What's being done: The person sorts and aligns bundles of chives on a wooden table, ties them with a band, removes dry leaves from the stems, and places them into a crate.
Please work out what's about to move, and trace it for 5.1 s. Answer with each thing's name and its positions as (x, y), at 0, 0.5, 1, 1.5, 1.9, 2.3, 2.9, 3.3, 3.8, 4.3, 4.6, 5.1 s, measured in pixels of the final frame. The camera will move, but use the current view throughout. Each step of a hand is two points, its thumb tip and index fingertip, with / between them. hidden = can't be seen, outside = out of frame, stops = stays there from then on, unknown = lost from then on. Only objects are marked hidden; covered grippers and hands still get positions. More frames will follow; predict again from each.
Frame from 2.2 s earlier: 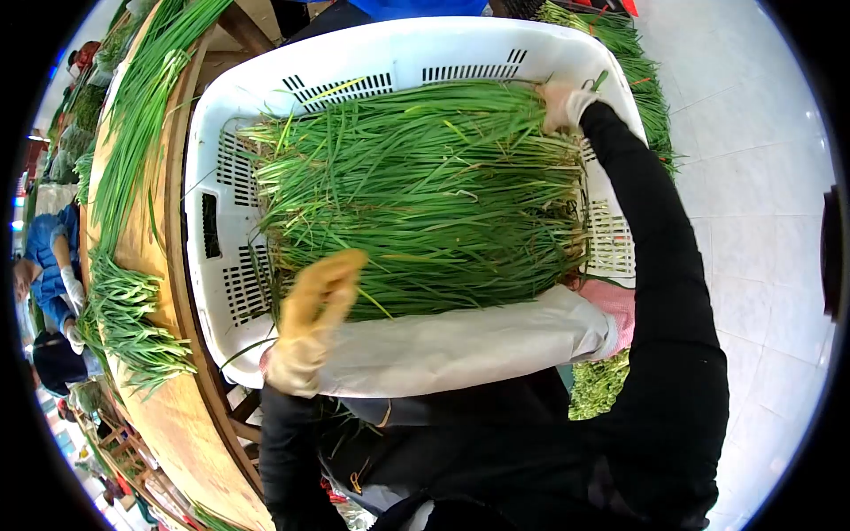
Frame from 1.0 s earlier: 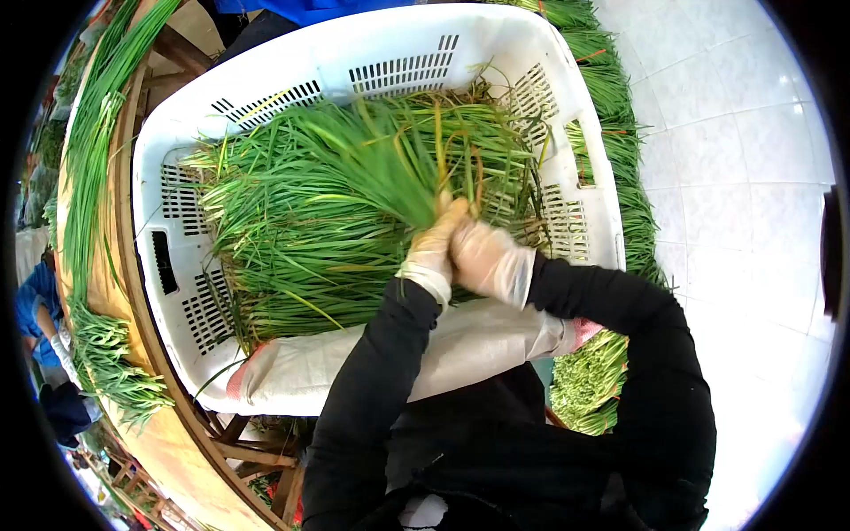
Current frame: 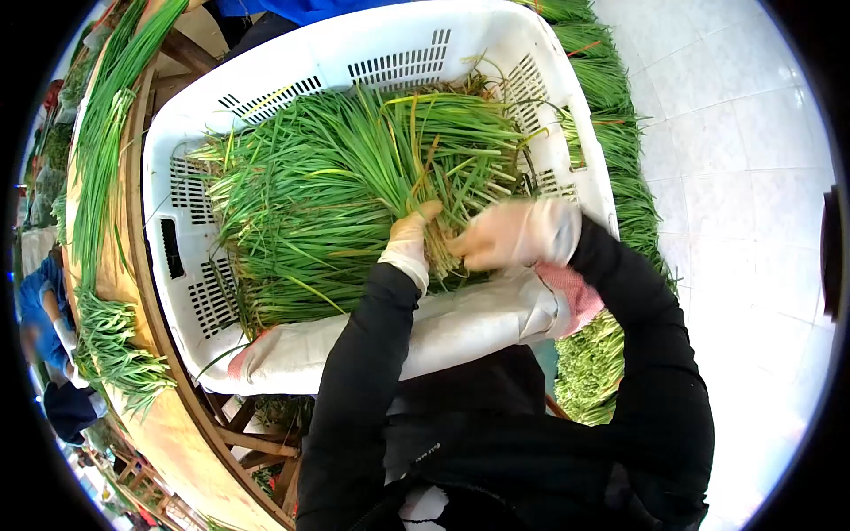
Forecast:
bunch of green chives: (389, 170) (392, 171) (387, 182) (100, 435) (201, 483) (214, 493) (217, 494) (224, 505) (222, 528) hidden hidden hidden
left hand: (437, 203)/(439, 204) (439, 211)/(441, 209) (427, 228)/(433, 229) outside/(198, 510) (250, 504)/(242, 480) (261, 515)/(246, 482) (281, 516)/(277, 495) (291, 525)/(285, 492) outside/(240, 524) unknown
right hand: (467, 242)/(471, 240) (462, 258)/(457, 232) (453, 188)/(445, 112) (451, 188)/(451, 116) (435, 203)/(424, 140) (232, 469)/(229, 440) (252, 508)/(245, 479) (254, 514)/(263, 506) outside/(255, 522) outside unknown

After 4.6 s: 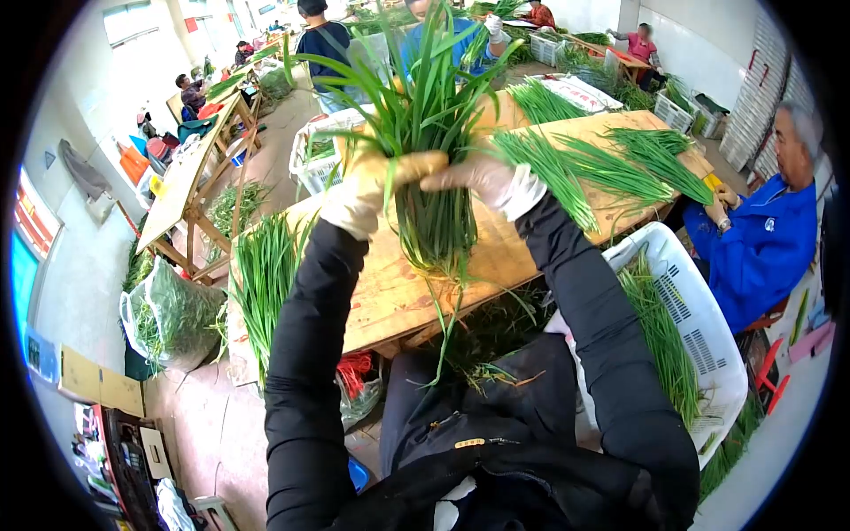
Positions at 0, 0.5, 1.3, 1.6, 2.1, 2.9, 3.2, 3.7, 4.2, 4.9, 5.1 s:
bunch of green chives: (428, 153) (419, 185) (595, 276) (622, 284) (586, 308) (572, 313) (565, 331) (593, 317) (586, 315) (570, 310) (594, 300)
handful of dry chive leaves: hidden hidden hidden (473, 347) (477, 351) (502, 357) (489, 371) (442, 357) (513, 368) (511, 361) (482, 383)
left hand: (431, 164)/(427, 136) (452, 112)/(442, 42) (481, 355)/(481, 338) (460, 358)/(461, 351) (463, 323)/(508, 312) (524, 359)/(511, 328) (502, 355)/(507, 353) (432, 363)/(441, 368) (533, 354)/(536, 349) (512, 334)/(525, 340) (479, 357)/(487, 359)
right hand: (425, 198)/(410, 150) (400, 128)/(393, 116) (665, 142)/(648, 152) (736, 147)/(732, 176) (689, 204)/(675, 199) (660, 244)/(642, 242) (659, 245)/(642, 244) (677, 239)/(665, 241) (671, 237)/(670, 250) (660, 229)/(646, 226) (670, 218)/(669, 240)

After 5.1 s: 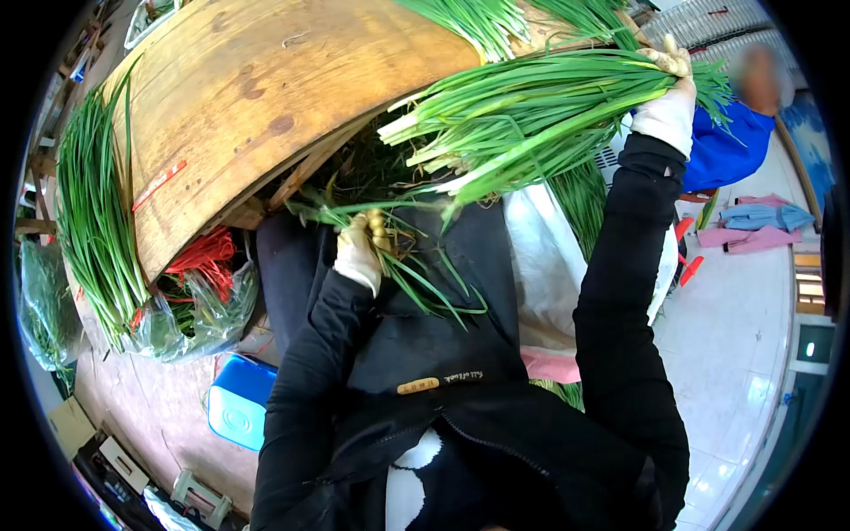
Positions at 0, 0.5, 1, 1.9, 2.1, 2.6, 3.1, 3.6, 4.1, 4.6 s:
bunch of green chives: (551, 117) (539, 117) (562, 117) (578, 110) (555, 104) (566, 99) (604, 240) (590, 246) (561, 234) (577, 211)
handful of dry chive leaves: (385, 239) (442, 203) (360, 239) (348, 230) (407, 197) (363, 228) (369, 224) (419, 221) (415, 212) (371, 214)
left hand: (374, 202)/(387, 202) (420, 135)/(456, 155) (343, 222)/(356, 219) (337, 208)/(344, 212) (416, 190)/(422, 178) (348, 202)/(370, 212) (357, 198)/(371, 197) (439, 219)/(446, 216) (445, 218)/(447, 193) (381, 222)/(354, 185)
right hand: (673, 46)/(676, 68) (667, 49)/(639, 36) (713, 56)/(688, 39) (722, 53)/(722, 71) (692, 44)/(699, 63) (706, 38)/(718, 73) (787, 249)/(766, 276) (789, 267)/(767, 299) (783, 236)/(766, 269) (786, 209)/(774, 239)

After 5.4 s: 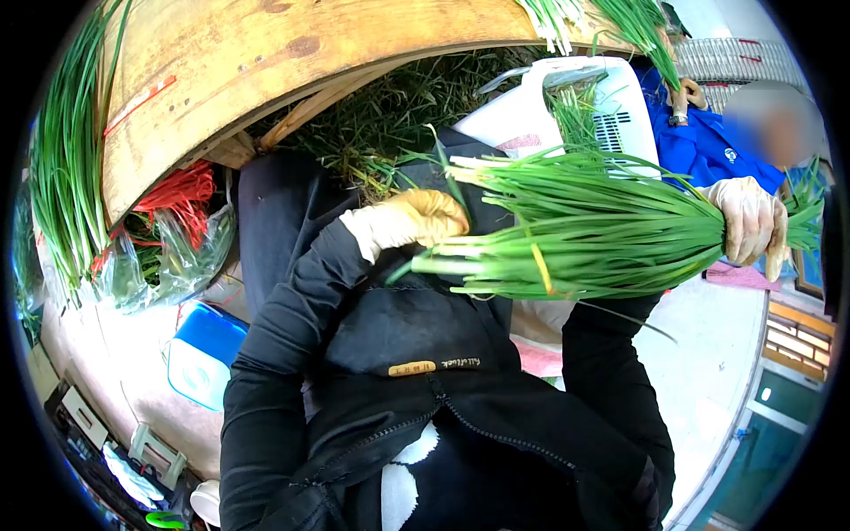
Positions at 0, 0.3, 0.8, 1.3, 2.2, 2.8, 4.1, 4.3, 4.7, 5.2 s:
bunch of green chives: (598, 226) (596, 227) (583, 237) (584, 254) (567, 236) (591, 104) (239, 148) (243, 155) (239, 174) (223, 173)
left hand: (458, 240)/(470, 219) (471, 246)/(506, 216) (423, 180)/(433, 189) (452, 220)/(473, 199) (384, 177)/(396, 195) (437, 185)/(412, 97) (56, 152)/(62, 169) (53, 152)/(58, 176) (52, 169)/(50, 173) (60, 169)/(60, 154)
right hand: (785, 261)/(770, 272) (779, 245)/(763, 271) (776, 308)/(750, 335) (780, 302)/(761, 324) (773, 219)/(760, 246) (690, 43)/(660, 21) (445, 289)/(448, 283) (540, 222)/(551, 191) (560, 134)/(567, 120) (449, 212)/(460, 197)

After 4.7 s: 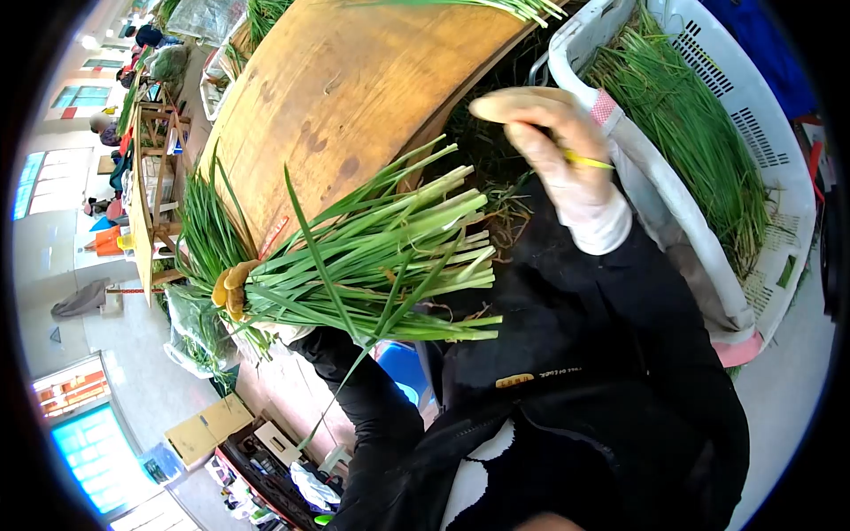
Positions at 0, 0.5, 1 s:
left hand: (225, 298)/(225, 299) (232, 291)/(227, 286) (224, 297)/(218, 280)
right hand: (500, 164)/(491, 150) (484, 254)/(484, 240) (469, 261)/(483, 260)

